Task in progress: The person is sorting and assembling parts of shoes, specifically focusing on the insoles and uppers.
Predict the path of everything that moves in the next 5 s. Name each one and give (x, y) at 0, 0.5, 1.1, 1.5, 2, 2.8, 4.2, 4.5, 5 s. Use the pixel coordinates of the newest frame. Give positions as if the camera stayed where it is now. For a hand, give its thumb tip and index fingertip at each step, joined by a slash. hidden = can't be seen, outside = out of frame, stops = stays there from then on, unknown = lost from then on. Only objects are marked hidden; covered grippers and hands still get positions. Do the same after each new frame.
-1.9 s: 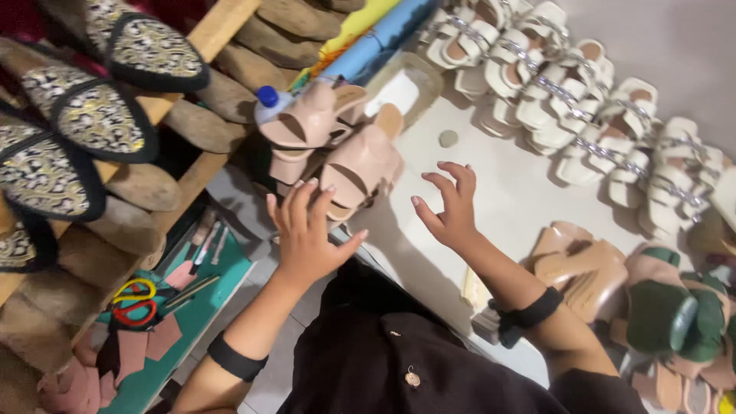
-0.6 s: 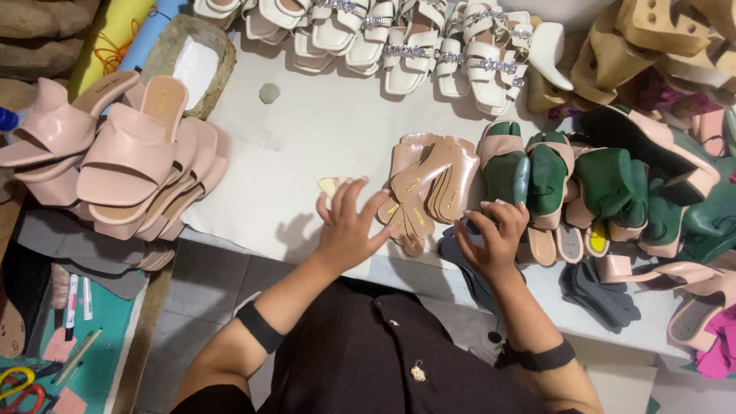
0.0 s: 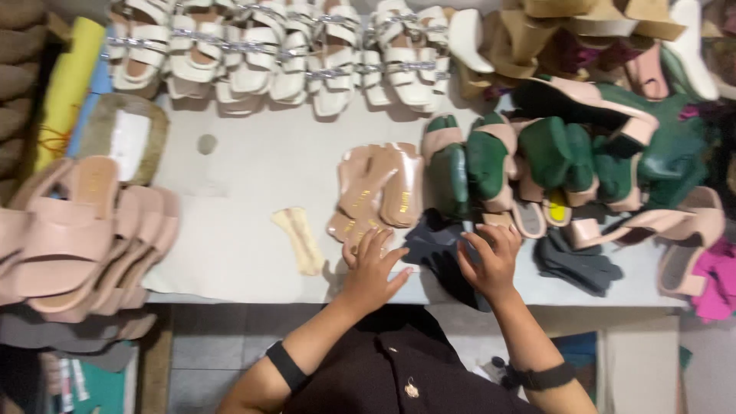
pink block-heel sandal: (596, 109) (596, 109) (596, 109) (596, 109) (570, 115) (596, 117) (526, 164) (529, 164) (529, 157)
green shoe last: (609, 97) (609, 97) (609, 97) (609, 97) (608, 104) (612, 158) (526, 206) (529, 210) (525, 201)
pink block-heel sandal: (623, 200) (623, 200) (623, 200) (623, 200) (623, 200) (623, 200) (647, 136) (639, 141) (682, 147)
green shoe last: (615, 176) (615, 176) (615, 176) (615, 176) (615, 176) (615, 176) (634, 165) (689, 145) outside
left hand: (409, 274)/(405, 252) (506, 257)/(503, 228) (549, 233)/(560, 192) (576, 189)/(580, 158) (583, 205)/(588, 172) (574, 197)/(554, 175) (550, 241)/(540, 228) (551, 237)/(540, 226) (535, 228)/(527, 211)
right hand: (461, 245)/(466, 235) (595, 233)/(606, 224) (641, 259)/(653, 247) (622, 166)/(672, 134) (629, 114)/(622, 124) (600, 195)/(673, 182) (611, 202)/(633, 160) (677, 180)/(703, 146) outside

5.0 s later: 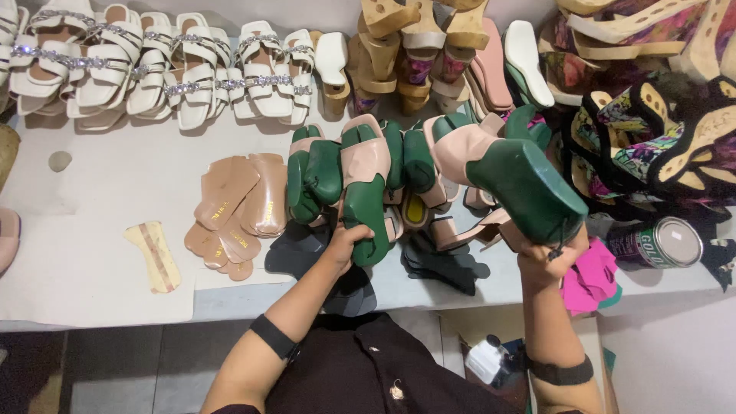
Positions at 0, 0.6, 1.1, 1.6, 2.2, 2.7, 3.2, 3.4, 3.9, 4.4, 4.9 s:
pink block-heel sandal: (366, 164) (260, 233) (83, 250) (60, 211) (68, 200) (68, 201) (4, 203) (27, 203) stops
green shoe last: (365, 207) (263, 287) (77, 308) (47, 249) (54, 237) (52, 238) outside stops
pink block-heel sandal: (462, 152) (285, 214) (112, 242) (62, 197) (108, 159) (139, 164) (78, 164) stops
green shoe last: (523, 187) (345, 230) (148, 253) (55, 192) (97, 161) (140, 193) (37, 196) stops
left hand: (368, 231)/(369, 216) (267, 307)/(282, 285) (84, 326)/(101, 298) (51, 247)/(66, 234) (56, 237)/(70, 226) (55, 237)/(63, 227) (30, 248)/outside (60, 257)/(34, 223) (57, 264)/(27, 236) (60, 265)/(33, 235) (56, 261)/(32, 229)
right hand: (535, 245)/(549, 211) (406, 250)/(400, 218) (230, 284)/(233, 234) (116, 231)/(123, 192) (128, 197)/(135, 166) (150, 234)/(175, 202) (28, 210)/(0, 202) (21, 173)/(2, 165) (71, 169)/(70, 146) (34, 124)/(31, 127) outside

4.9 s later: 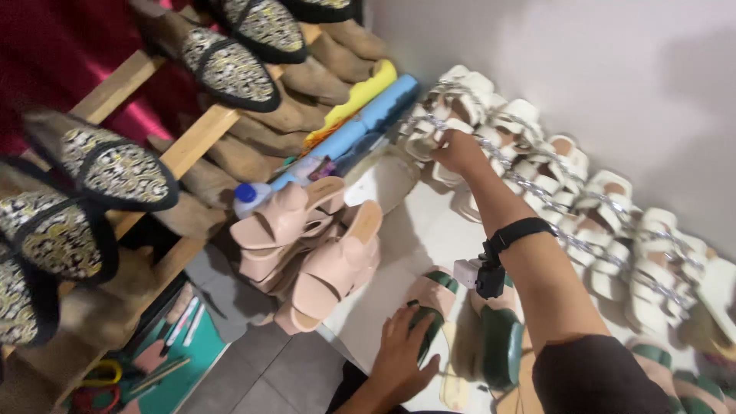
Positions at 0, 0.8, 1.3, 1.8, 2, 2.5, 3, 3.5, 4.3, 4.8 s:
pink block-heel sandal: (495, 301) (495, 301) (495, 301) (495, 301) (495, 301) (495, 301) (496, 284) (488, 320) (493, 323) (454, 314)
green shoe last: (499, 343) (499, 343) (499, 343) (499, 343) (499, 343) (499, 343) (500, 317) (513, 376) (552, 391) outside
cream backing paper with brown stripe: (455, 370) (455, 370) (445, 329) outside (605, 396) hidden hidden hidden hidden hidden
left hand: (435, 360)/(430, 317) (427, 343)/(437, 331) (421, 335)/(432, 327) (416, 336)/(424, 327) (417, 334)/(422, 320) (455, 353)/(456, 328) (469, 368)/(466, 334) (459, 361)/(455, 329) (485, 384)/(491, 326) (474, 357)/(479, 316)
right hand: (435, 153)/(443, 147) (462, 412)/(469, 403) (443, 367)/(456, 367) outside outside (533, 399)/(544, 354) (485, 335)/(524, 296) (513, 382)/(519, 335) (516, 390)/(546, 362) (539, 401)/(553, 381)

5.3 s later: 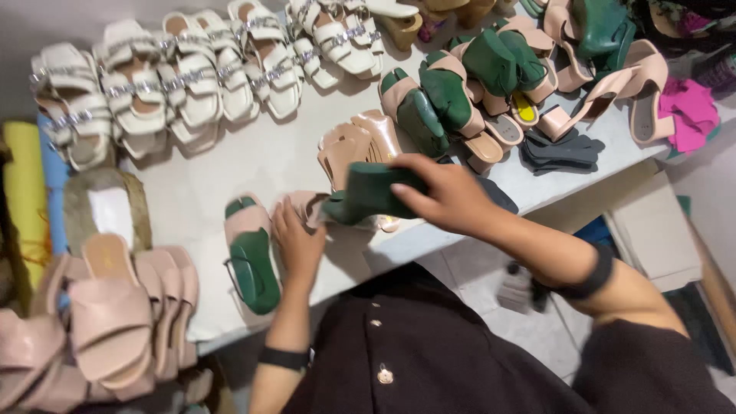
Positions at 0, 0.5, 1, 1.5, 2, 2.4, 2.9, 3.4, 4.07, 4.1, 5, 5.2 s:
green shoe last: (253, 265) (253, 265) (253, 265) (253, 265) (253, 265) (253, 265) (268, 261) (264, 259) (256, 269) (255, 267) (233, 272) (213, 288)
pink block-heel sandal: (306, 209) (319, 220) (326, 214) (332, 207) (337, 201) stops
green shoe last: (374, 193) (599, 64) outside outside outside stops
left hand: (320, 224)/(286, 198) (397, 235)/(384, 209) (595, 143)/(599, 112) (693, 82)/(699, 49) (543, 121)/(532, 84) (355, 273)/(329, 251) (300, 288)/(249, 278) (292, 284)/(246, 279) (277, 294)/(245, 283) (276, 294)/(243, 283) (260, 291)/(230, 278) (235, 303)/(210, 290)
right hand: (397, 191)/(392, 163) (649, 94)/(667, 74) (683, 29)/(697, 17) (640, 9)/outside (571, 59)/(575, 23) (410, 188)/(397, 166) (301, 276)/(261, 280) (295, 244)/(244, 240) (309, 228)/(269, 212) (309, 228)/(269, 212) (290, 242)/(260, 211) (287, 239)/(261, 209)

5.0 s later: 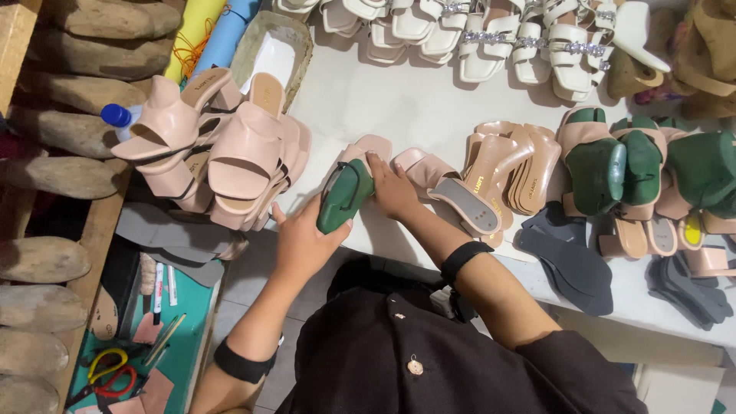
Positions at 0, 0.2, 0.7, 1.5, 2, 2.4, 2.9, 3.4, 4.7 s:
pink block-heel sandal: (366, 156) (366, 158) (379, 179) (379, 179) (379, 179) (379, 179) (379, 179) (379, 179) (351, 179)
green shoe last: (345, 193) (334, 197) (370, 219) outside outside outside outside outside hidden
pink block-heel sandal: (449, 190) (449, 190) (449, 190) (449, 190) (449, 190) (449, 190) (449, 190) (449, 190) (431, 191)
left hand: (350, 224)/(334, 194) (335, 221)/(322, 195) (328, 241)/(323, 214) (732, 355)/outside outside outside outside outside/(731, 274) (349, 229)/(314, 189)
right hand: (374, 196)/(372, 154) (374, 193)/(374, 153) (428, 249)/(430, 168) (687, 356)/outside outside outside outside outside (445, 238)/(452, 196)

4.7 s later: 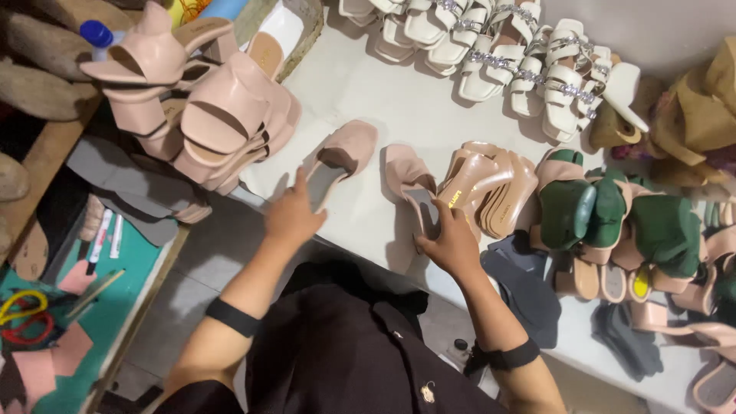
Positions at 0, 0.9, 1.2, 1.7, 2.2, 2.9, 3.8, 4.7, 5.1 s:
pink block-heel sandal: (337, 163) (361, 161) stops
pink block-heel sandal: (414, 193) (395, 173) stops
tan insole with gold logo: (474, 179) (474, 179) (474, 179) (484, 173) (480, 180) (516, 165) (515, 197) (582, 220) (533, 192)
pale yellow backing paper: hidden hidden hidden hidden hidden hidden (537, 211) (417, 144) (417, 182)
left hand: (325, 213)/(297, 164) (385, 216)/(364, 173) (457, 236)/(455, 195) (469, 204)/(452, 182) (460, 184)/(453, 185) (491, 183)/(488, 181) (487, 204)/(482, 205) (413, 174)/(407, 173) (414, 202)/(407, 200)
right hand: (419, 240)/(434, 199) (450, 231)/(458, 196) (503, 231)/(512, 206) (477, 220)/(475, 193) (480, 217)/(479, 196) (512, 190)/(504, 180) (543, 229)/(530, 221) (560, 229)/(558, 227) (525, 211)/(512, 213)

